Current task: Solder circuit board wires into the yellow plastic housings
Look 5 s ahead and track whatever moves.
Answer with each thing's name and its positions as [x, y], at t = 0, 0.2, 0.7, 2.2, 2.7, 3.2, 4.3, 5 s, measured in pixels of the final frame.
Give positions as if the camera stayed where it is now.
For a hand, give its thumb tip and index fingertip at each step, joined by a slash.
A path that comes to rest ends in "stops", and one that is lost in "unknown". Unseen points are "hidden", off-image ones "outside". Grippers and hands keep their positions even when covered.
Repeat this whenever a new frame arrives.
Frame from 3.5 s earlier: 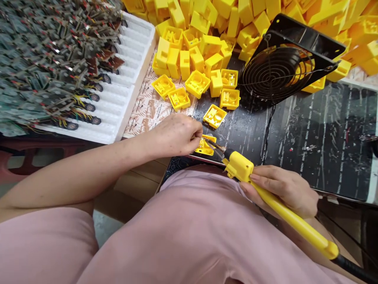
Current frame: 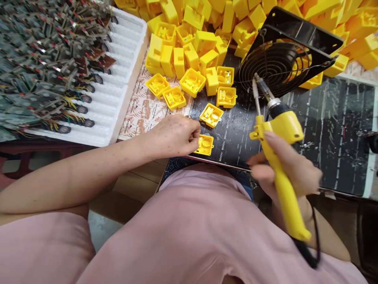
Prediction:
yellow soldering gun: [285, 129] [254, 110] [240, 97] [251, 114] [324, 138] [253, 152] [258, 151] [262, 147]
yellow plastic housing: [204, 145] [204, 145] [194, 152] hidden hidden hidden hidden hidden
yellow plastic housing: [211, 115] [211, 115] [216, 122] [208, 136] stops
left hand: [192, 138]/[192, 141] [191, 136]/[191, 136] [189, 162]/[194, 144] [166, 134]/[179, 142] [184, 117]/[181, 124] [199, 125]/[199, 132] [202, 126]/[195, 130] [189, 100]/[183, 102]
right hand: [243, 156]/[248, 138] [230, 137]/[230, 131] [214, 131]/[214, 119] [219, 151]/[226, 134] [328, 162]/[337, 130] [255, 165]/[270, 157] [259, 164]/[269, 168] [261, 160]/[292, 142]

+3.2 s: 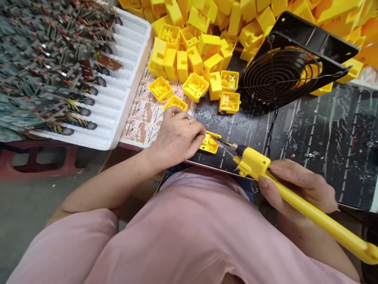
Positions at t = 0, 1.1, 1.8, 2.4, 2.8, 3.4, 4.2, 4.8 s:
yellow soldering gun: [255, 163] [260, 163] [264, 158] [266, 161] [263, 162] [260, 164] [258, 162] [257, 162]
left hand: [201, 131]/[200, 137] [204, 132]/[197, 135] [191, 105]/[186, 107] [201, 133]/[198, 136] [203, 132]/[200, 136] [202, 134]/[199, 136] [201, 133]/[199, 136] [194, 123]/[191, 123]
right hand: [257, 175]/[273, 171] [260, 176]/[271, 182] [262, 170]/[297, 157] [264, 171]/[303, 158] unknown

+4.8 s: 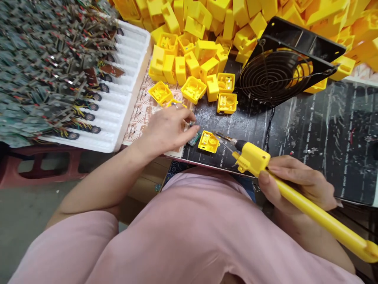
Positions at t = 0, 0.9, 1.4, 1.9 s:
yellow soldering gun: [255, 159] [240, 171] [239, 172] [284, 135]
left hand: [193, 124]/[190, 124] [197, 141]/[194, 144] stops
right hand: [255, 172]/[265, 173] [240, 182]/[250, 189] [244, 185]/[255, 191] [249, 171]/[259, 146]

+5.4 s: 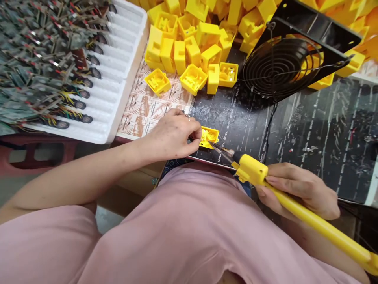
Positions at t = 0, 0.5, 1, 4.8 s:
yellow soldering gun: hidden [239, 167] [260, 161] hidden
yellow plastic housing: [193, 79] [193, 79] [193, 79] [195, 88]
left hand: [196, 138]/[195, 141] [195, 137]/[194, 140] [194, 137]/[193, 140] [199, 105]/[204, 84]

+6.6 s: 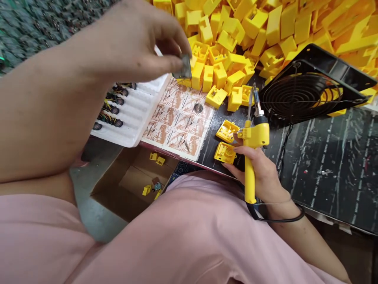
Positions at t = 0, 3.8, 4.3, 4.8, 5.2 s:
yellow soldering gun: [256, 135] [263, 179] [279, 176] [319, 168] [291, 155]
small green wired circuit board: [183, 67] hidden hidden [201, 158] [201, 158]
left hand: [184, 79]/[184, 61] [213, 143]/[210, 147] [211, 143]/[207, 146] [219, 122]/[215, 122] [198, 101]/[197, 106]
right hand: [226, 162]/[232, 151] [260, 189]/[272, 196] [272, 191]/[284, 195] [291, 188]/[353, 170] [266, 176]/[300, 158]

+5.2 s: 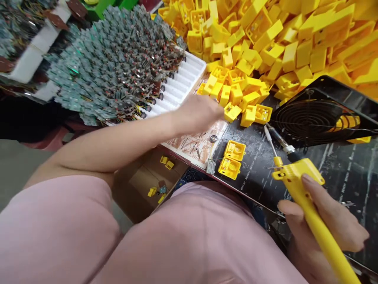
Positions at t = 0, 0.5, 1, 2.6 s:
yellow soldering gun: [301, 175] [292, 150] [304, 131] [290, 195]
small green wired circuit board: hidden [188, 48] [234, 130] hidden
left hand: [214, 114]/[213, 118] [190, 52]/[187, 53] [240, 125]/[240, 125] [220, 150]/[219, 151]
right hand: [275, 194]/[310, 179] [259, 163]/[258, 149] [249, 152]/[253, 144] [289, 206]/[305, 191]

